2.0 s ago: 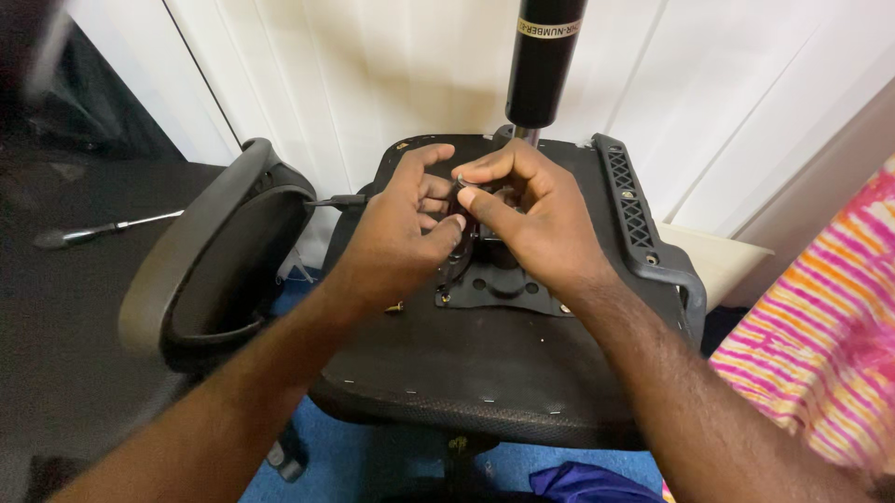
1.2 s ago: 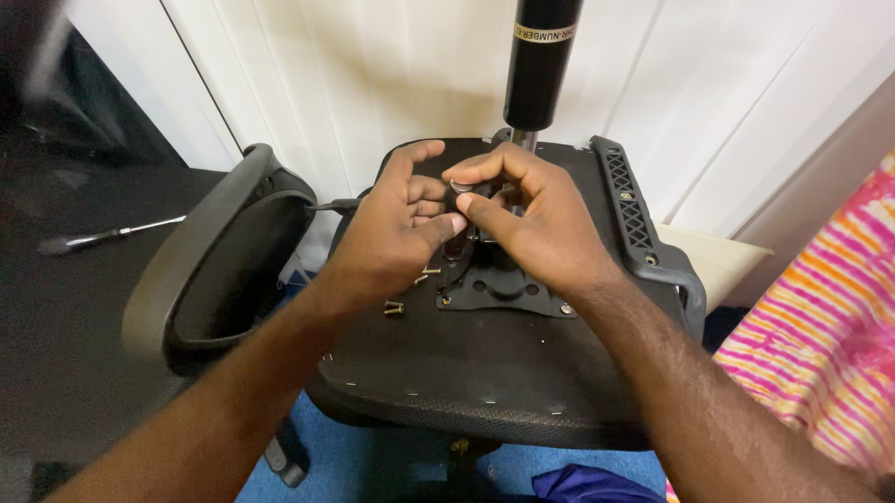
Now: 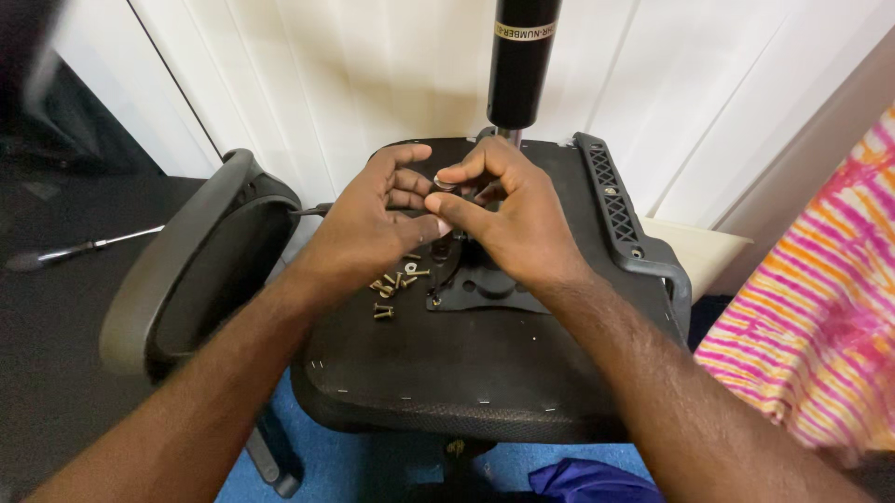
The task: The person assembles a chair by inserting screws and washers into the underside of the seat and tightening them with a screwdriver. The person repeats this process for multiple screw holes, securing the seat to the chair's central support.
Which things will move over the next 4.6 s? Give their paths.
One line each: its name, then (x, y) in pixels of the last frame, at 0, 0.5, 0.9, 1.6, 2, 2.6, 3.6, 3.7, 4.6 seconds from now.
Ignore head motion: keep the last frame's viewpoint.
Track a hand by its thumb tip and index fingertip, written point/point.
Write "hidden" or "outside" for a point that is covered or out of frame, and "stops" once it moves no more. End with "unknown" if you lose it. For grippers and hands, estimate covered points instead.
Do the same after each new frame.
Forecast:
left hand: (443, 225)/(425, 152) (431, 219)/(422, 153) (439, 231)/(429, 157) (427, 222)/(429, 177) (426, 216)/(424, 187) (415, 219)/(411, 186) (435, 226)/(421, 174) (436, 224)/(421, 171) (431, 222)/(430, 187)
right hand: (431, 201)/(451, 189) (437, 196)/(436, 181) (413, 206)/(437, 194) (425, 198)/(432, 184) (413, 197)/(427, 182) (412, 201)/(424, 180) (410, 204)/(426, 185) (406, 202)/(423, 184) (411, 201)/(422, 168)

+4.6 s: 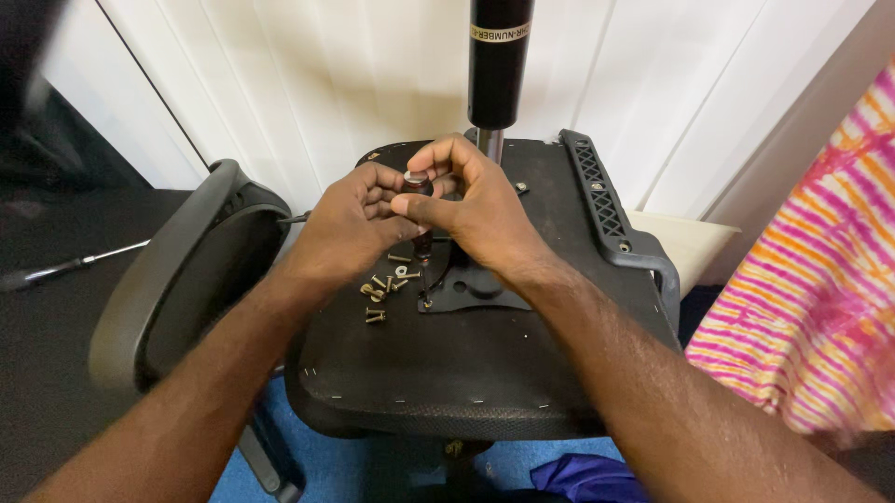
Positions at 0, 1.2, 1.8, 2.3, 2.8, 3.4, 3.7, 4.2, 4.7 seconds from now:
left hand: (419, 223)/(417, 189) (411, 213)/(433, 192) (425, 217)/(422, 188) (426, 223)/(414, 189) (416, 215)/(401, 172) (438, 224)/(413, 186) (419, 214)/(419, 187) (426, 216)/(418, 182) (418, 218)/(420, 193)
right hand: (398, 203)/(408, 171) (426, 187)/(403, 159) (412, 198)/(416, 171) (414, 197)/(414, 171) (417, 201)/(407, 164) (410, 201)/(417, 173) (419, 197)/(423, 134) (414, 198)/(405, 165) (415, 195)/(411, 149)

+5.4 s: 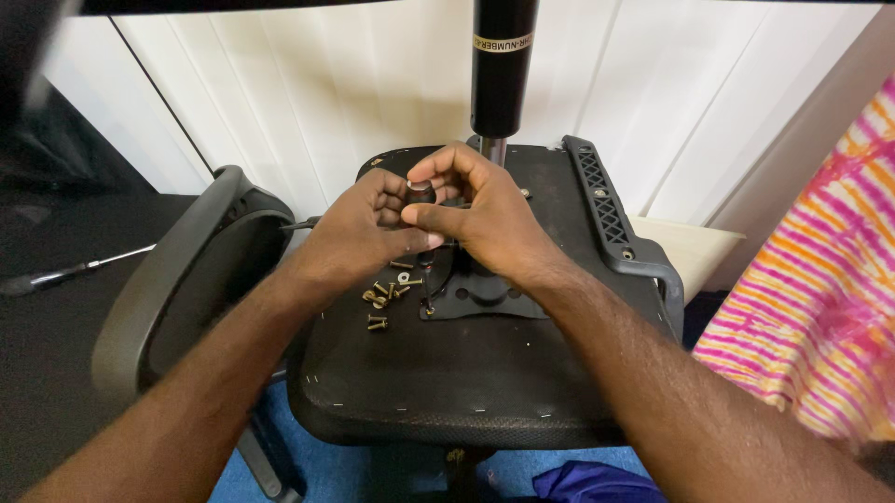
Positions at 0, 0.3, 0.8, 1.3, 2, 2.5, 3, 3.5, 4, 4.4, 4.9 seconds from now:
left hand: (431, 239)/(417, 202) (423, 232)/(431, 206) (439, 235)/(417, 195) (425, 226)/(427, 202) (438, 236)/(425, 204) (432, 234)/(437, 200) (446, 233)/(429, 204) (435, 235)/(418, 197) stops
right hand: (410, 214)/(413, 185) (415, 205)/(404, 172) (406, 209)/(417, 189) (417, 198)/(407, 161) (409, 209)/(422, 190) (419, 203)/(409, 180) (411, 200)/(419, 178) (418, 208)/(415, 187) (422, 192)/(413, 172) (415, 202)/(412, 188) (420, 188)/(408, 168)

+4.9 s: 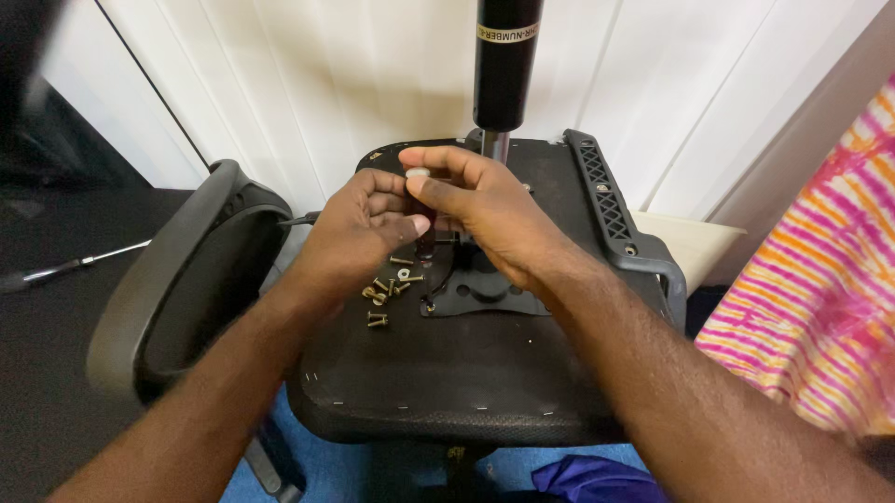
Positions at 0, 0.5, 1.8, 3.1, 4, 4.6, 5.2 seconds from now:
black and red screwdriver: (425, 236) (426, 233) (426, 240) (502, 260) (514, 268) (514, 286) (516, 285)
left hand: (420, 221)/(414, 195) (434, 233)/(410, 182) (430, 236)/(424, 195) (421, 287)/(433, 285) (427, 306)/(423, 313) (429, 312)/(427, 306) (427, 310)/(429, 307)
right hand: (419, 183)/(406, 162) (411, 198)/(424, 183) (416, 209)/(407, 181) (519, 201)/(513, 190) (560, 240)/(573, 231) (565, 265)/(575, 263) (567, 265)/(576, 261)

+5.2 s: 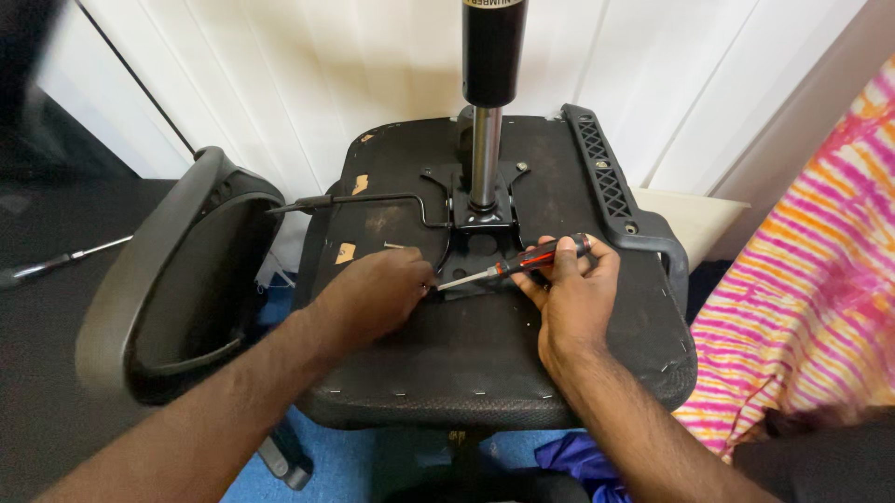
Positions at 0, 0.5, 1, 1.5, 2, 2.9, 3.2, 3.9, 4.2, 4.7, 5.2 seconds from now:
black and red screwdriver: (515, 265) (554, 262) (485, 299) (506, 294) (529, 322) (525, 327) (526, 326) (525, 322) (511, 307) (512, 295) (509, 307)
long brass screw: (429, 288) (394, 226) (414, 242) (434, 258) (458, 274) (451, 278) (449, 276) (444, 268) (427, 241) (429, 248) (427, 249)
silver washer: hidden hidden hidden hidden hidden hidden hidden (382, 263) (404, 242) (420, 247) (424, 249)
left hand: (423, 294)/(425, 291) (386, 229)/(385, 229) (410, 274)/(400, 262) (381, 254)/(384, 244) (372, 246)/(375, 242) (376, 284)/(372, 280) (381, 283)/(380, 280) (382, 259)/(382, 270) (391, 238)/(398, 247) (413, 247)/(417, 249) (410, 246)/(423, 257)
right hand: (567, 243)/(576, 239) (592, 200)/(602, 188) (411, 281)/(405, 271) (451, 262)/(446, 254) (472, 276)/(463, 270) (467, 284)/(462, 275) (465, 283)/(460, 274) (461, 276)/(456, 269) (450, 252)/(442, 243) (436, 260)/(440, 253) (438, 253)/(431, 247)

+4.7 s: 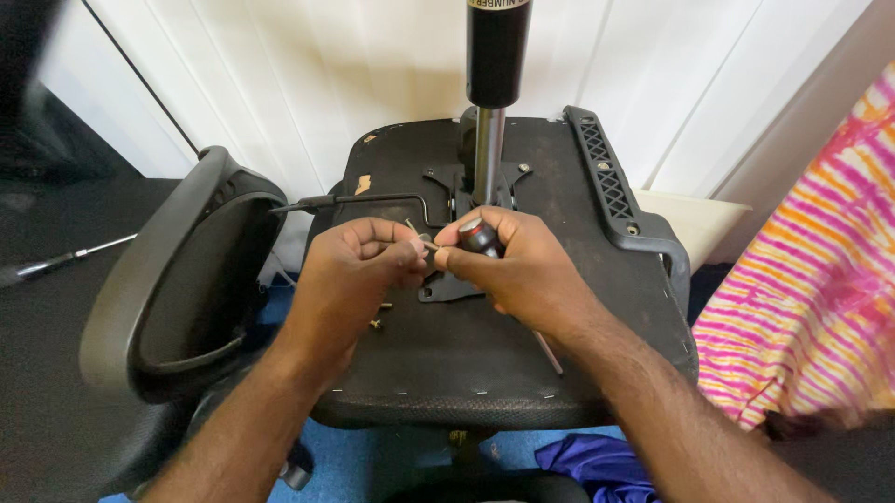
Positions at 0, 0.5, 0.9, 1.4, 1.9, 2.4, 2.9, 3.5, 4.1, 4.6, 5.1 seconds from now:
black and red screwdriver: (513, 293) (510, 305) (508, 306) (501, 304) (515, 290) (447, 219) (433, 214) (431, 221) (416, 226) stops
long brass screw: (431, 246) (429, 247) (429, 254) (425, 277) (428, 282) (430, 292) stops
silver washer: (422, 245) (426, 247) (427, 254) (424, 273) (428, 279) (430, 292) stops
left hand: (415, 245)/(419, 247) (412, 244)/(424, 254) (416, 250)/(426, 264) (418, 270)/(422, 273) (417, 272)/(416, 281) (429, 291)/(426, 288) (424, 276)/(425, 276) (419, 290)/(423, 284) (419, 221)/(399, 191) (419, 233)/(416, 181) (423, 230)/(402, 183)
right hand: (438, 257)/(442, 251) (440, 251)/(432, 245) (435, 254)/(437, 260) (431, 271)/(430, 271) (452, 233)/(455, 234) (436, 173)/(420, 125) (430, 180)/(421, 132) (427, 191)/(419, 146) (388, 207)/(397, 151) (407, 203)/(402, 155) (399, 217)/(421, 168)

